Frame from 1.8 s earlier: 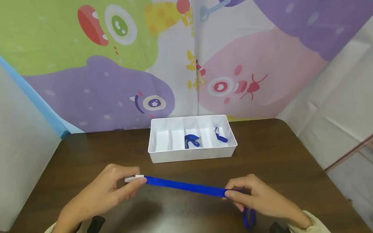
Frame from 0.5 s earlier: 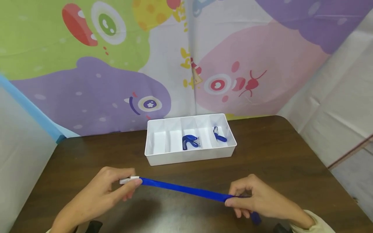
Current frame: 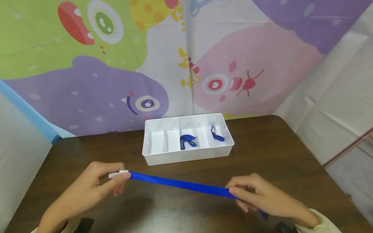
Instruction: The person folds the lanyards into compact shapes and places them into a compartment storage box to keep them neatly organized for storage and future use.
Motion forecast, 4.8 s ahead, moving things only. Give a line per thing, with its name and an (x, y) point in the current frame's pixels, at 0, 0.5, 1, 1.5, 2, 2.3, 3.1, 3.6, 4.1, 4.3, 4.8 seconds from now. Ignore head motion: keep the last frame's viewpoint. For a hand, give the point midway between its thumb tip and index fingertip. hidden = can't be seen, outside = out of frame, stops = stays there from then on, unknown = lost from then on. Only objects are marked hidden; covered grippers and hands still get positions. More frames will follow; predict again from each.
blue lanyard with white clip: (192, 186) (175, 180) (174, 179) (171, 180) (163, 183) (169, 179) (176, 180) (180, 194) (180, 208) (179, 212) (186, 201)
left hand: (126, 178) (104, 173) (98, 176) (88, 179) (69, 184) (71, 180) (95, 171) (120, 175) (159, 186) (171, 186) (189, 190)
right hand: (226, 190) (242, 186) (248, 182) (260, 180) (263, 180) (263, 177) (261, 179) (250, 185) (223, 191) (213, 195) (202, 190)

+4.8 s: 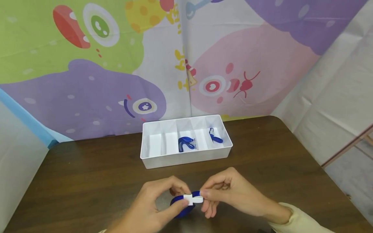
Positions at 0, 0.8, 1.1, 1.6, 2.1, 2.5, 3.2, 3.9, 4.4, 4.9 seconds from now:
blue lanyard with white clip: (184, 204) (186, 192) (187, 190) (191, 193) (185, 198) (183, 210) (182, 215) (186, 207) (191, 202) (189, 200)
left hand: (187, 193) (182, 186) (162, 192) (144, 196) (141, 196) (143, 219) (141, 216) (191, 195) (193, 199) (189, 196)
right hand: (200, 193) (210, 189) (227, 184) (234, 187) (233, 192) (227, 195) (224, 205) (199, 205) (192, 204) (200, 197)

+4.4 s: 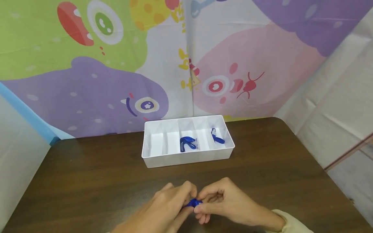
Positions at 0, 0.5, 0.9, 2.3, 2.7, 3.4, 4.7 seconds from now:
blue lanyard with white clip: (193, 203) (191, 200) (194, 198) (197, 194) (198, 192) (193, 207) (197, 204)
left hand: (194, 199) (190, 197) (180, 200) (180, 198) (178, 195) (173, 206) (195, 214)
right hand: (194, 205) (202, 198) (210, 196) (214, 187) (215, 186) (208, 197) (207, 186)

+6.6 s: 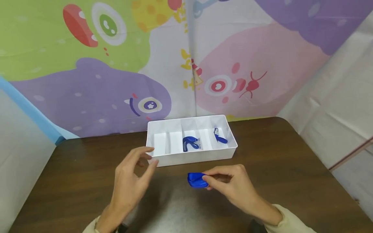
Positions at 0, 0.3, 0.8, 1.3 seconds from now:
blue lanyard with white clip: (198, 180) (198, 165) (179, 134) (160, 139)
left hand: (157, 154) (150, 144) (150, 145) (152, 150)
right hand: (199, 174) (199, 161) (181, 132) (161, 135)

